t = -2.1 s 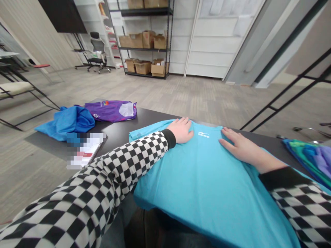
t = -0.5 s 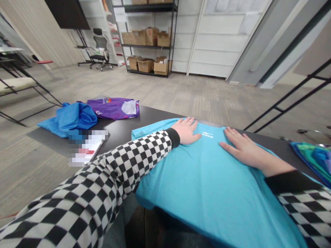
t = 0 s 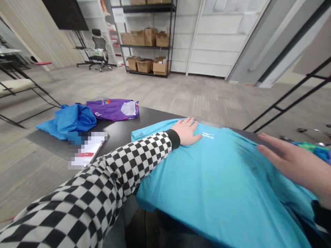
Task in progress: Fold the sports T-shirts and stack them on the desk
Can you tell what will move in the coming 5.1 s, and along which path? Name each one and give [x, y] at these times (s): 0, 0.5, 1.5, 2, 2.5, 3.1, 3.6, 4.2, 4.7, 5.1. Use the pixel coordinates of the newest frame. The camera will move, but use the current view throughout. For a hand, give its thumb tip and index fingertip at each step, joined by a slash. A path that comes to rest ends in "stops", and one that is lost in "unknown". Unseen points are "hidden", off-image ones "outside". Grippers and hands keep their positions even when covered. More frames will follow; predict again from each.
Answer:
turquoise ERKE sports T-shirt: [211, 180] [203, 183] [183, 173] [189, 177] [187, 178] [192, 176] [188, 171] [189, 171] [194, 175] [193, 175]
left hand: [203, 135]/[196, 121] [200, 133]/[194, 119] [201, 126]/[195, 114] [277, 192]/[266, 162] [280, 175]/[268, 158] [230, 137]/[224, 126] [288, 211]/[287, 189] [290, 198]/[283, 174] [232, 143]/[225, 129] unknown
right hand: [254, 147]/[252, 135] [242, 152]/[246, 139] [258, 143]/[258, 138] [269, 139]/[259, 135] [251, 146]/[245, 136] [244, 148]/[245, 137] [257, 144]/[254, 138] [258, 145]/[260, 137] [248, 143]/[253, 130] [235, 151]/[241, 137]

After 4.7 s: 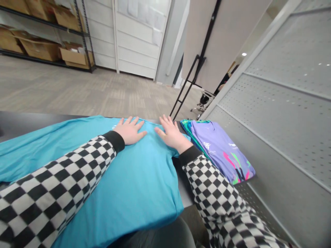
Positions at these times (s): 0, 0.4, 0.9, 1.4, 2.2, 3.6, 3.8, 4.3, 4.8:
turquoise ERKE sports T-shirt: [119, 176] [118, 176] [116, 177] [113, 180] [116, 178] [115, 177] [116, 177] [116, 177] [110, 175]
right hand: [155, 128]/[159, 118] [149, 138]/[154, 125] [147, 141]/[154, 125] [187, 109]/[182, 115] [167, 132]/[166, 132] [159, 133]/[160, 125] [156, 133]/[159, 124] [167, 122]/[165, 118] [168, 126]/[168, 121]

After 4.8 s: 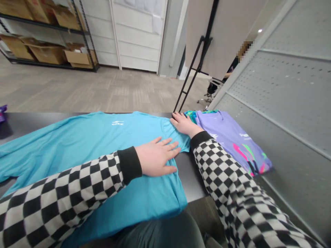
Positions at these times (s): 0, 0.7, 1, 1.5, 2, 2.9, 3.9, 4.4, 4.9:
turquoise ERKE sports T-shirt: [114, 169] [113, 171] [126, 173] [132, 169] [135, 166] [135, 166] [134, 168] [133, 170] [130, 168]
left hand: [176, 170]/[180, 151] [172, 147]/[167, 131] [153, 137]/[147, 124] [25, 136]/[35, 135] [24, 135]/[35, 136] [70, 141]/[67, 120] [68, 137]/[61, 123] [63, 137]/[59, 122] [61, 138]/[57, 122]
right hand: [171, 119]/[172, 114] [165, 120]/[167, 114] [167, 120]/[168, 115] [161, 126]/[161, 119] [163, 125]/[164, 119] [164, 126]/[164, 119] stops

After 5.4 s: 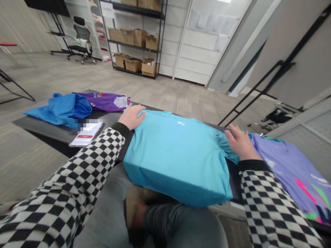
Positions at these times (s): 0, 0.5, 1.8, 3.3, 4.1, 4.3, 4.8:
turquoise ERKE sports T-shirt: [177, 155] [173, 157] [173, 161] [172, 169] [172, 179] [172, 175] [171, 171]
left hand: [144, 112]/[146, 109] [115, 167]/[117, 165] [128, 171]/[127, 164] unknown
right hand: [226, 131]/[227, 125] [246, 204]/[239, 195] [216, 204]/[214, 197] outside/[201, 236] [240, 246]/[237, 244] [239, 244]/[236, 222] outside/[213, 233]

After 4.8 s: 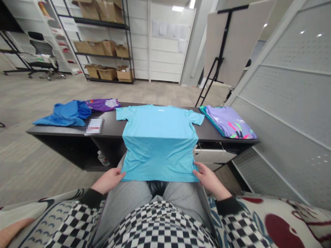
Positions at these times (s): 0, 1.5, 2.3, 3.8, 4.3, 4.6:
turquoise ERKE sports T-shirt: [160, 138] [160, 135] [160, 136] hidden [164, 113] [164, 136]
left hand: [128, 173]/[121, 179] [116, 153]/[115, 146] [114, 153]/[114, 150] unknown
right hand: [192, 171]/[192, 164] [195, 158]/[197, 147] [203, 151]/[204, 155] unknown

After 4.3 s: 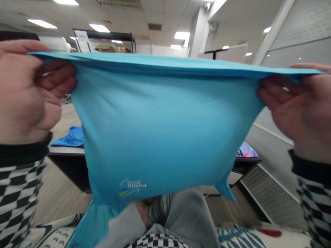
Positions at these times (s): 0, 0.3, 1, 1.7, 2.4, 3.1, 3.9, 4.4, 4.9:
turquoise ERKE sports T-shirt: [163, 134] [164, 155] [164, 154] [165, 145] [164, 146] [165, 155] [153, 142] [146, 138] [156, 151]
right hand: [290, 83]/[266, 87] [202, 100]/[200, 98] [177, 125]/[180, 123] [206, 163]/[207, 168] [199, 166]/[200, 169] [170, 133]/[169, 133] [149, 177]/[158, 159] [188, 148]/[186, 148] [218, 128]/[214, 131]

